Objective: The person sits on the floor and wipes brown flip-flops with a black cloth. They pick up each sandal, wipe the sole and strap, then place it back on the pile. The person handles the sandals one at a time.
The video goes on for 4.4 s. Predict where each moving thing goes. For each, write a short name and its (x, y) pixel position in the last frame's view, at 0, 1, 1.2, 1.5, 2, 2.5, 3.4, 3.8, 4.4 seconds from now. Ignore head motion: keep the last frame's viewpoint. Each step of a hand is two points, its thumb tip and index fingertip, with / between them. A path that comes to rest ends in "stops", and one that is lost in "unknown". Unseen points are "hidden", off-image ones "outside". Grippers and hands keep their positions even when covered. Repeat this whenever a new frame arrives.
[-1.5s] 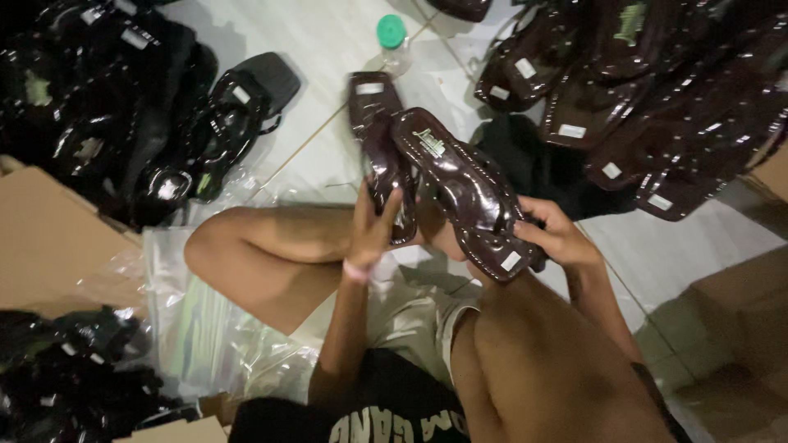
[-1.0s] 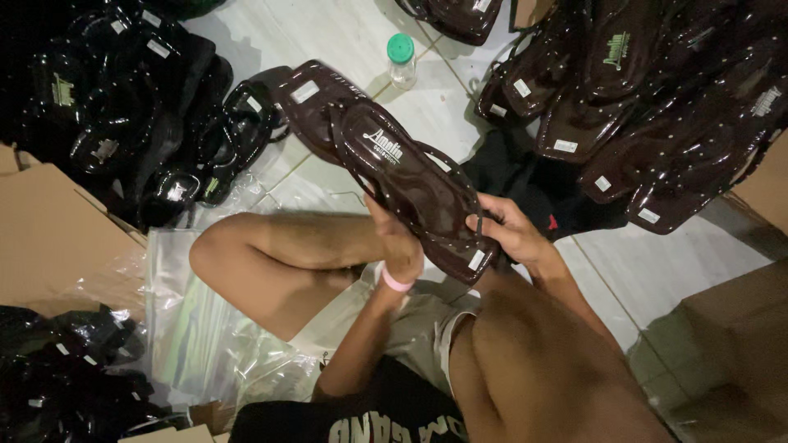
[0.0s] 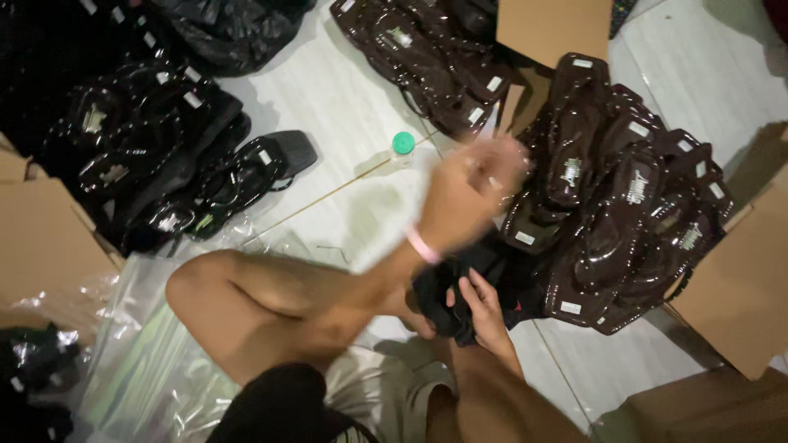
brown flip-flop: hidden hidden (232, 188) (313, 263) (225, 235) (327, 260) (337, 235) (364, 223) (365, 235)
brown flip-flop: hidden hidden (269, 278) (321, 315) (246, 314) stops
black cloth: (468, 289) (457, 269) (444, 241) (422, 242) (419, 244) (441, 249) (433, 245) (418, 289) (427, 284)
clear bottle with green cap: (401, 150) (401, 150) (401, 150) (357, 168) (373, 177) (418, 183) (307, 188) stops
right hand: (464, 282)/(453, 278) (432, 254)/(445, 250) (405, 193)/(427, 184) (378, 163)/(396, 153) (393, 165)/(418, 161) (472, 159)/(465, 148) (418, 237)/(429, 237) (394, 320)/(394, 306) (400, 307)/(406, 295)

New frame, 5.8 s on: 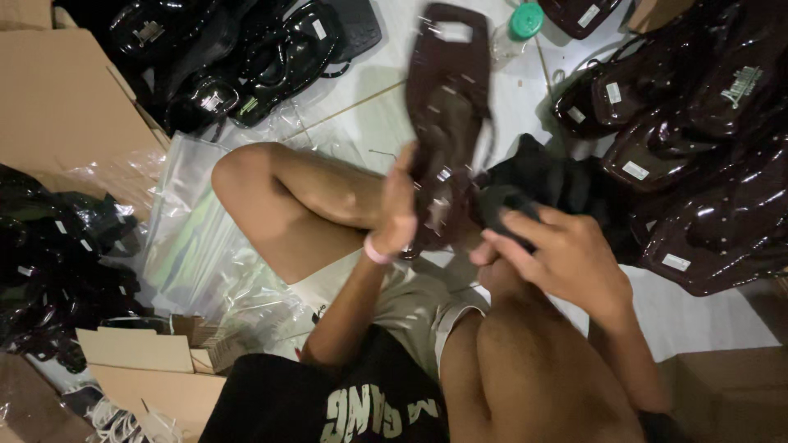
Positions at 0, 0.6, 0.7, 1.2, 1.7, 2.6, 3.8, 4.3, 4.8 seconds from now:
brown flip-flop: (446, 123) (360, 73) stops
brown flip-flop: (395, 212) (395, 212) (399, 201) (334, 194) (427, 293) (401, 145) (450, 142) (454, 144) (443, 154)
black cloth: (542, 191) (528, 143) (521, 142) (538, 147) (535, 152) (546, 149) (533, 186) (538, 178) (534, 186)
clear bottle with green cap: (515, 34) (488, 57) (483, 59) (527, 73) (642, 89) (497, 53) stops
left hand: (413, 171)/(425, 134) (410, 201)/(378, 159) (415, 236)/(388, 185) (309, 197)/(257, 150) (428, 244)/(453, 251) (394, 134)/(464, 111) (439, 157)/(466, 138) (436, 155)/(470, 137) (431, 164)/(466, 147)
right hand: (497, 238)/(501, 216) (500, 62)/(534, 34) (507, 59)/(531, 36) (586, 41)/(638, 41) (664, 81)/(639, 48) (542, 131)/(555, 122) (483, 212)/(496, 196) (482, 211)/(497, 197) (478, 220)/(495, 203)

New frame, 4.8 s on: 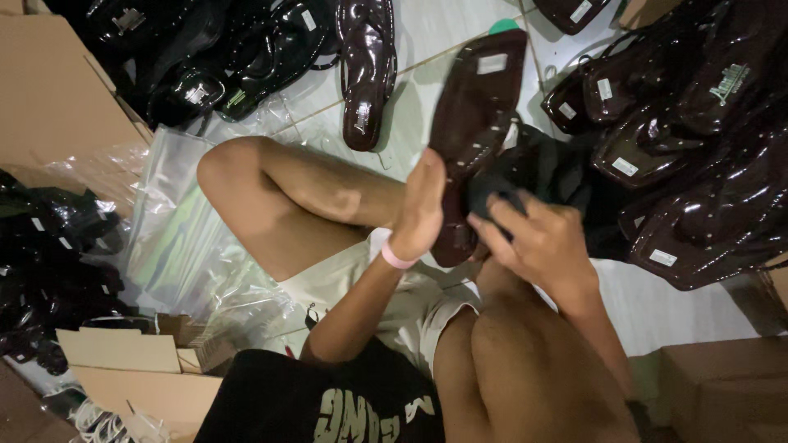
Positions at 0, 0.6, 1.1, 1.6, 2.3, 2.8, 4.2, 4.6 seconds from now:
brown flip-flop: (367, 64) (367, 64) (372, 47) (351, 91) (365, 88) outside hidden hidden
brown flip-flop: (473, 141) (479, 202) (481, 165) (501, 110) (463, 148) (708, 216) (740, 240) (740, 240)
black cloth: (536, 178) (583, 188) (566, 211) (533, 205) (561, 200) (509, 172) (544, 128) (575, 138)
clear bottle with green cap: (502, 28) (502, 28) (502, 28) (502, 28) (502, 28) (502, 28) hidden (555, 83)
left hand: (432, 156)/(466, 139) (448, 178)/(460, 195) (377, 89)/(354, 72) (383, 123)/(340, 120) (448, 163)/(443, 128) (753, 212)/(746, 106) unknown
right hand: (479, 213)/(497, 196) (569, 185)/(591, 157) (587, 169)/(602, 139) (561, 173)/(570, 155) (530, 191)/(529, 173) (545, 168)/(521, 161) (503, 56)/(532, 46) (575, 76)/(637, 69)

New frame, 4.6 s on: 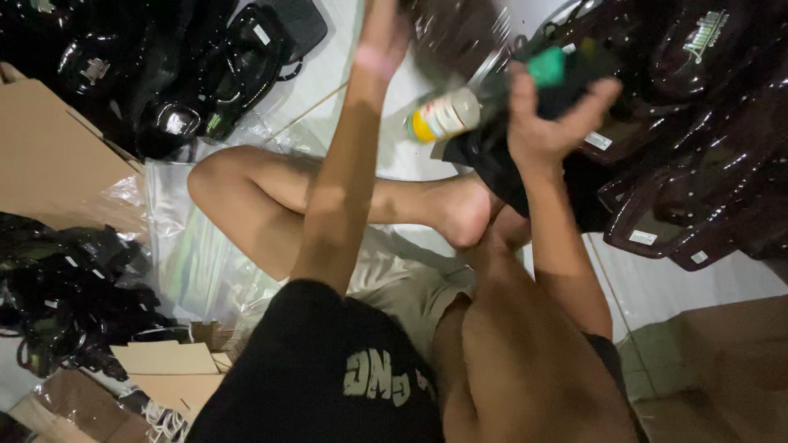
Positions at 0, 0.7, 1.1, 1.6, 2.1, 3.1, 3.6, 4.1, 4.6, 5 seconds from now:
brown flip-flop: (449, 31) (171, 116) (338, 191) (363, 186) (364, 185) (419, 172) (398, 166) (417, 197) (356, 302) (356, 302)
brown flip-flop: (468, 55) (294, 143) (294, 143) (294, 143) (294, 143) (294, 143) (294, 143) (294, 143) (294, 143) (319, 152)
black cloth: (529, 135) (511, 166) (493, 136) (488, 191) (480, 190) (490, 184) (492, 186) (496, 207) (507, 197) (502, 193)
clear bottle with green cap: (474, 105) (510, 110) (474, 45) (455, 63) stops
left hand: outside (211, 114)/(162, 81) (293, 181)/(377, 140) (352, 202)/(405, 143) (357, 216)/(403, 144) (409, 230)/(428, 158) (366, 199)/(405, 143) (388, 209)/(402, 182) (338, 99)/(359, 53) (354, 118)/(340, 79)
right hand: (519, 70)/(582, 54) (609, 82)/(628, 67) (489, 30)/(526, 26) (459, 225)/(455, 222) (440, 233)/(445, 216) (433, 217)/(444, 200) (443, 239)/(449, 212) (459, 278)/(460, 254) (529, 209)/(541, 228) (504, 196)/(516, 196)

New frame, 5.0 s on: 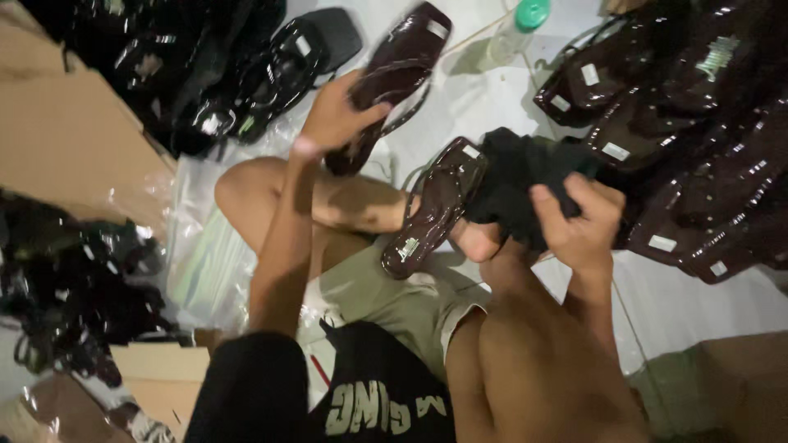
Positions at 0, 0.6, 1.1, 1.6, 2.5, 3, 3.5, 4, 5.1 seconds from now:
brown flip-flop: (433, 207) (433, 207) (433, 207) (433, 207) (433, 207) (463, 179) (461, 158) (651, 155) outside
brown flip-flop: (388, 86) (291, 197) (293, 188) (293, 196) (286, 196) (329, 202) (369, 147) (761, 61) hidden
black cloth: (529, 182) (504, 169) (499, 177) (506, 176) (518, 178) (517, 189) (521, 205) hidden (526, 177)
left hand: (392, 111)/(382, 76) (365, 170)/(405, 124) (368, 159)/(426, 122) (366, 150)/(438, 126) (322, 212)/(309, 173) (343, 216)/(320, 194) (399, 159)/(352, 156) (620, 175)/(564, 72) outside
right hand: (532, 185)/(543, 186) (448, 193)/(454, 172) (462, 219)/(460, 198) (471, 224)/(469, 204) (451, 162)/(461, 133) (505, 156)/(501, 145) (542, 158)/(536, 144) (515, 180)/(526, 174) (501, 187)/(517, 163)

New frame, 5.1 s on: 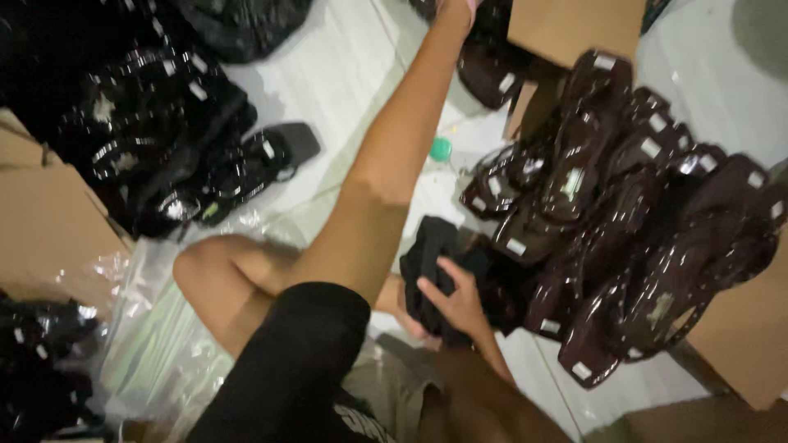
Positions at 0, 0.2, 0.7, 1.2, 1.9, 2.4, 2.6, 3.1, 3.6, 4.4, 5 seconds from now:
pair of brown flip-flops: hidden outside (412, 6) (321, 197) (289, 202) stops
brown flip-flop: hidden hidden hidden hidden hidden hidden (300, 184) (329, 204) (317, 252) (355, 234) (381, 237)
brown flip-flop: hidden hidden hidden hidden hidden hidden (313, 252) (305, 313) stops
black cloth: (443, 273) (444, 271) (442, 273) (438, 267) (441, 222) (455, 222) (456, 233) (438, 231) (425, 220) (423, 261) (428, 261)
clear bottle with green cap: (437, 153) (437, 153) (437, 153) (437, 153) (430, 159) (431, 194) (456, 214) (450, 180) (407, 167) (358, 150) (358, 150)
left hand: outside outside (379, 3)/outside (320, 210)/(308, 194) (416, 30)/(391, 38) unknown
right hand: (422, 282)/(436, 261) (422, 280)/(433, 259) (426, 275)/(433, 257) (435, 248)/(453, 238) (416, 162)/(438, 160) (472, 175)/(506, 175) (509, 183)/(508, 177) (502, 177)/(515, 171) (416, 161)/(440, 167) (389, 310)/(398, 294) (393, 295)/(407, 282)

